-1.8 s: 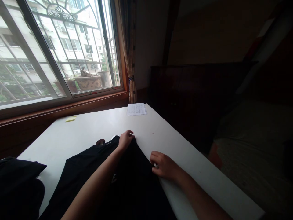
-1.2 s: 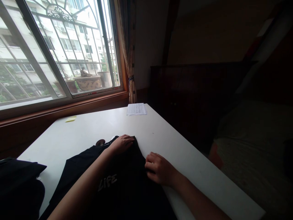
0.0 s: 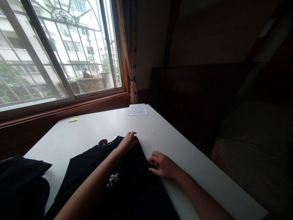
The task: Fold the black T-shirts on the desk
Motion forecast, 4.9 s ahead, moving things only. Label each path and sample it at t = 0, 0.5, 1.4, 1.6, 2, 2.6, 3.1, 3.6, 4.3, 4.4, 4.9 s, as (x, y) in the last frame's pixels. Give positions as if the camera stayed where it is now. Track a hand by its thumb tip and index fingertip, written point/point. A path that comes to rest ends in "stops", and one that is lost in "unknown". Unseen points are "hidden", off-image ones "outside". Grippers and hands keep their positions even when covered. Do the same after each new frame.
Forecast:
left hand: (136, 142)/(137, 135) (128, 143)/(134, 136) (132, 140)/(135, 138) (132, 139)/(135, 136) (133, 142)/(135, 136) (128, 160)/(130, 143) (121, 164)/(126, 150) (133, 147)/(136, 141) (132, 138)/(134, 136) (132, 137)/(134, 137) (134, 138)/(136, 139)
right hand: (152, 170)/(151, 166) (155, 166)/(154, 166) (147, 175)/(147, 173) (148, 170)/(148, 172) (147, 174)/(149, 176) (153, 176)/(153, 167) (156, 170)/(154, 168) (157, 169)/(155, 168) (157, 169)/(155, 169) (156, 170)/(155, 170) (152, 166)/(151, 165)

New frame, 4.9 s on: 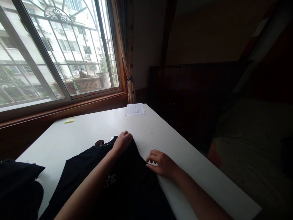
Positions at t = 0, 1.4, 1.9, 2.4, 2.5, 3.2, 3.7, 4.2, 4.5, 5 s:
black T-shirt with white LIFE print: (113, 189) (113, 191) (113, 191) (113, 193) stops
left hand: (131, 138)/(133, 139) (129, 144)/(133, 139) (138, 153)/(140, 144) (136, 147)/(137, 139) (136, 146)/(137, 139) (151, 190)/(159, 181) outside/(167, 191) (141, 169)/(144, 171) (135, 152)/(136, 144) (136, 149)/(137, 140)
right hand: (149, 166)/(148, 165) (147, 173)/(150, 172) (150, 166)/(150, 166) (154, 165)/(154, 164) (155, 167)/(153, 164) (154, 163)/(153, 163) (154, 162)/(153, 163) (152, 167)/(151, 167) (151, 170)/(149, 167) (149, 167)/(150, 170)

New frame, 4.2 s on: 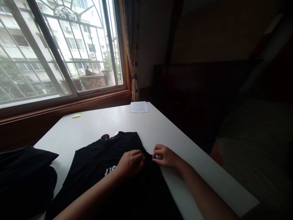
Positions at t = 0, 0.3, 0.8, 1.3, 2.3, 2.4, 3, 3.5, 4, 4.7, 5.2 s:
left hand: (145, 161)/(147, 163) (139, 146)/(140, 140) (139, 144)/(140, 136) (140, 142)/(141, 135) (141, 142)/(142, 137) (138, 140)/(139, 134) (138, 137)/(137, 131) (133, 131)/(134, 127) (136, 143)/(141, 139) (118, 139)/(121, 133) (87, 149)/(86, 143)
right hand: (154, 161)/(154, 160) (154, 163)/(152, 160) (152, 160)/(153, 163) (153, 160)/(150, 159) (154, 161)/(157, 161) (154, 161)/(157, 162) (148, 163)/(141, 153) (148, 167)/(142, 161) (149, 164)/(143, 163) (149, 157)/(143, 152) (146, 160)/(140, 151)

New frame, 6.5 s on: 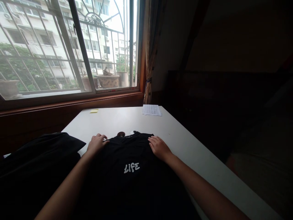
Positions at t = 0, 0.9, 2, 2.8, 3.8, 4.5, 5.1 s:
black T-shirt with white LIFE print: (132, 180) (130, 174) (130, 174) (130, 169) (129, 165) (131, 168) (130, 171)
left hand: (109, 141)/(107, 139) (110, 134)/(109, 135) (115, 137)/(115, 132) (114, 133)/(113, 129) (114, 131)/(113, 126) (131, 160)/(137, 152) (138, 158)/(143, 151)
right hand: (149, 144)/(147, 140) (138, 138)/(139, 132) (137, 138)/(136, 132) (135, 134)/(135, 128) (142, 139)/(140, 130) (166, 196)/(161, 173) (178, 181)/(173, 169)

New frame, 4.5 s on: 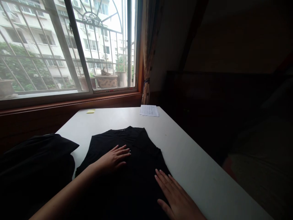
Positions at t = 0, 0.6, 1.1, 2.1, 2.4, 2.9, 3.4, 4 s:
left hand: (125, 162)/(132, 153) (133, 160)/(138, 153) (158, 157)/(161, 155) (164, 149)/(161, 151) (162, 149)/(162, 149) stops
right hand: (160, 200)/(155, 176) (173, 183)/(168, 171) (177, 186)/(168, 177) (176, 186)/(167, 173) (176, 183)/(167, 175) (167, 160)/(167, 163) (169, 160)/(169, 162) (170, 161)/(168, 161)

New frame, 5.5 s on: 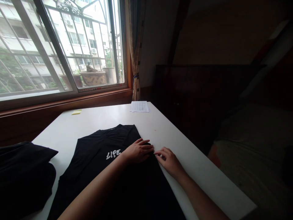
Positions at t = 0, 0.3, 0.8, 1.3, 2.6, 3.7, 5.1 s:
black T-shirt with white LIFE print: (116, 169) (116, 169) (116, 170) (118, 170) (131, 167) (137, 162) (132, 171)
left hand: (149, 157)/(155, 151) (150, 160)/(156, 152) (155, 172)/(161, 160) (116, 150)/(119, 142) (104, 169)/(100, 155) (102, 155)/(103, 144) (75, 200)/(77, 181)
right hand: (158, 155)/(154, 155) (163, 152)/(158, 152) (170, 149)/(167, 149) (163, 151)/(160, 151) (170, 156)/(166, 151) (171, 159)/(172, 152) (160, 144)/(157, 135)

